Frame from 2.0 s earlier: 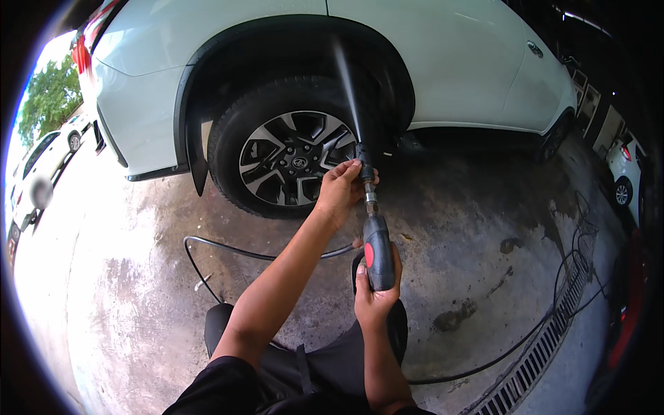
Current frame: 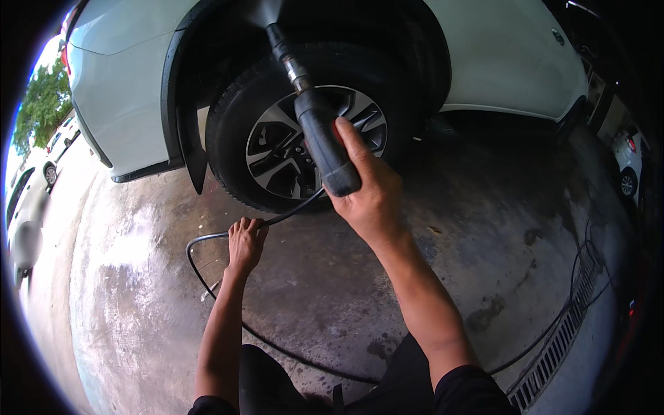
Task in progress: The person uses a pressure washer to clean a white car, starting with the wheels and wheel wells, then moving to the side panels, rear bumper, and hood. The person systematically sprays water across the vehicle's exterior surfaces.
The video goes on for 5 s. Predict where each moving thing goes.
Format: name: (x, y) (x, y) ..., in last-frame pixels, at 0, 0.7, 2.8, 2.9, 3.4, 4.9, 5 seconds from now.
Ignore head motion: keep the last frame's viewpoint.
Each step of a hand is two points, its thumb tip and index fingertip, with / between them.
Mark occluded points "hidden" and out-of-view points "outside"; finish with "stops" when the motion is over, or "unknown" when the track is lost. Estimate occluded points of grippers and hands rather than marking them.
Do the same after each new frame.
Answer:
black pressure washer spray gun: (316, 124) (425, 107) hidden hidden hidden hidden hidden
long black pressure hose: (249, 228) (280, 216) (240, 111) (240, 131) (182, 62) (205, 80) (207, 83)
left hand: (264, 233)/(259, 224) (299, 217)/(295, 211) (247, 95)/(236, 106) (247, 106)/(234, 114) (296, 25)/(314, 17) (301, 41)/(316, 27) (306, 40)/(322, 26)
right hand: (327, 170)/(341, 118) (407, 138)/(446, 108) (268, 59)/(268, 76) (245, 69)/(250, 84) (340, 10)/(322, 12) (293, 47)/(275, 49) (297, 46)/(278, 48)

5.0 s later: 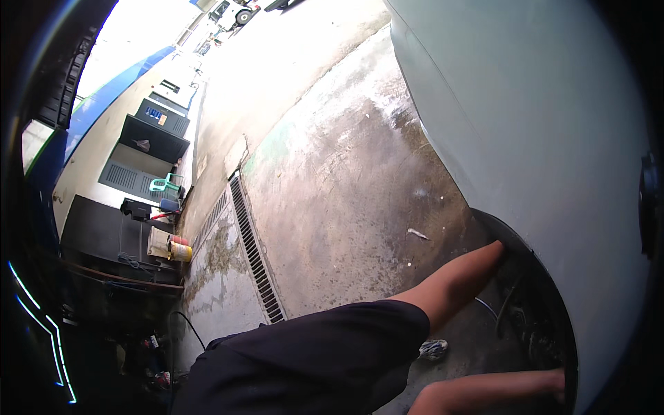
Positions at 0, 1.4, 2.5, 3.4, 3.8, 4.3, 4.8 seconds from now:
black pressure washer spray gun: hidden hidden hidden (490, 404) (233, 360) (81, 198) (118, 125)
long black pressure hose: (487, 306) (507, 343) (502, 347) (334, 394) (221, 398) (111, 300) (133, 218)
left hand: (582, 332)/(597, 342) (581, 341)/(590, 325) (566, 316)/(575, 294) (458, 393)/(476, 381) (211, 327)/(210, 320) (99, 227)/(85, 203) (123, 152)/(118, 125)
right hand: (581, 318)/(586, 291) outside/(566, 401) (550, 395)/(555, 382) outside outside (342, 384)/(359, 379) (238, 273)/(263, 270)

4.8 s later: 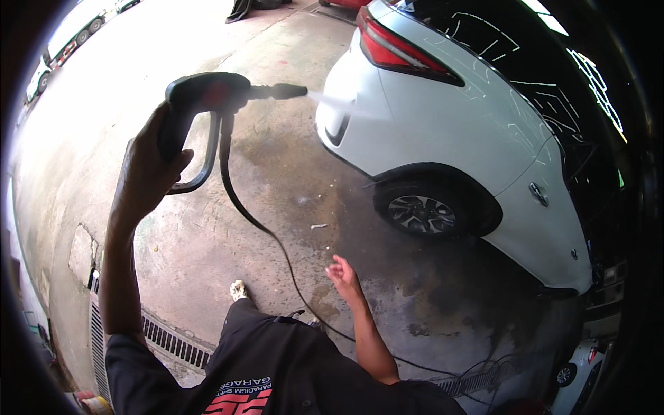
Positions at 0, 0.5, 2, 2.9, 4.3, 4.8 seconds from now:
black pressure washer spray gun: (211, 99) (196, 78) (294, 30) (331, 45) (292, 0) (263, 9)
long black pressure hose: (280, 244) (257, 222) (230, 171) (244, 163) (252, 155) (261, 171)
left hand: (187, 154)/(177, 101) (182, 96)/(183, 82) (271, 38)/(287, 25) (304, 51)/(323, 32) (267, 10)/outside (245, 15)/(255, 8)
right hand: (324, 270)/(333, 256) (256, 225)/(261, 225) (228, 180)/(225, 189) (241, 180)/(240, 186) (251, 164)/(253, 170) (273, 181)/(272, 193)

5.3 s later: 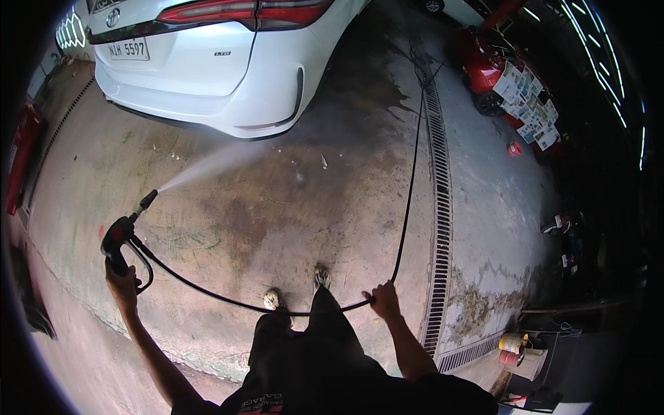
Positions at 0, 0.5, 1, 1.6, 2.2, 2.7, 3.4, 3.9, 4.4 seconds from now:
black pressure washer spray gun: (120, 234) (65, 256) (60, 318) (41, 318) hidden hidden hidden hidden hidden
long black pressure hose: (337, 310) (292, 397) outside outside hidden hidden (38, 308) (30, 264) (34, 228)
left hand: (129, 268)/(114, 253) (77, 289)/(65, 274) (77, 341)/(65, 325) (55, 338)/(44, 323) unknown
right hand: (362, 292)/(376, 297) (317, 374)/(336, 381) outside outside unknown

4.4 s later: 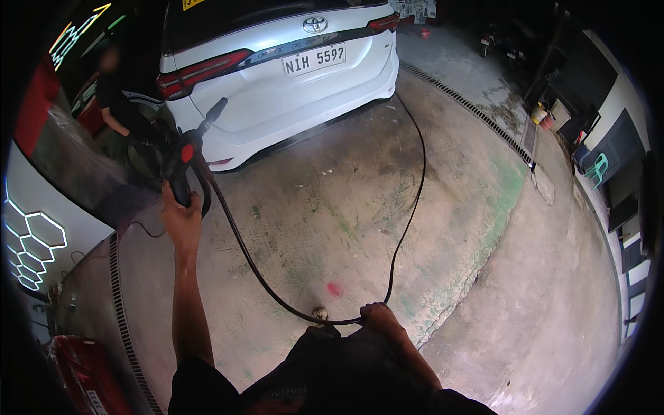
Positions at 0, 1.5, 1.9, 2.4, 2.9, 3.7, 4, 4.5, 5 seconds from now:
black pressure washer spray gun: (187, 151) outside outside (422, 78) (460, 73) (439, 20) (412, 12) outside outside
long black pressure hose: (342, 322) (363, 212) (425, 148) (442, 113) (443, 80) (428, 60) (410, 46) (378, 20) (345, 20)
left hand: (191, 196)/(172, 176) outside outside (420, 94)/(413, 75) (460, 108)/(453, 91) (423, 114)/(420, 122) (409, 87)/(410, 90) (379, 47)/(379, 53) (348, 20)/(348, 24)
right hand: (360, 323)/(366, 319) (373, 227)/(369, 208) (417, 203)/(414, 189) (437, 94)/(439, 90) (460, 76)/(462, 73) (446, 22)/(441, 15) (416, 14)/(412, 9) outside outside

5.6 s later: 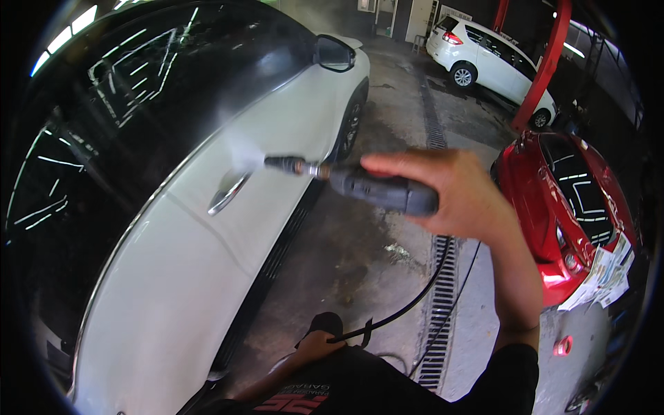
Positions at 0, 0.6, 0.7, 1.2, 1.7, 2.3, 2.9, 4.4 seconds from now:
black pressure washer spray gun: (363, 185) (427, 52) (424, 46) (421, 40) (418, 37) (402, 32) (373, 24) (363, 29)
long black pressure hose: (363, 330) (411, 175) (409, 162) (422, 118) (415, 91) (400, 85) (387, 65) (360, 39)
left hand: (343, 343)/(333, 344) (396, 180)/(390, 187) (400, 167)/(393, 174) (419, 119)/(413, 126) (409, 91)/(406, 95) (397, 85)/(395, 88) (388, 67)/(389, 70) (358, 32)/(359, 33)
right hand: (413, 197)/(379, 155) (442, 61)/(430, 45) (439, 54)/(428, 40) (431, 44)/(421, 35) (426, 39)/(419, 34) (408, 33)/(401, 29) (376, 23)/(372, 22) (361, 29)/(362, 30)

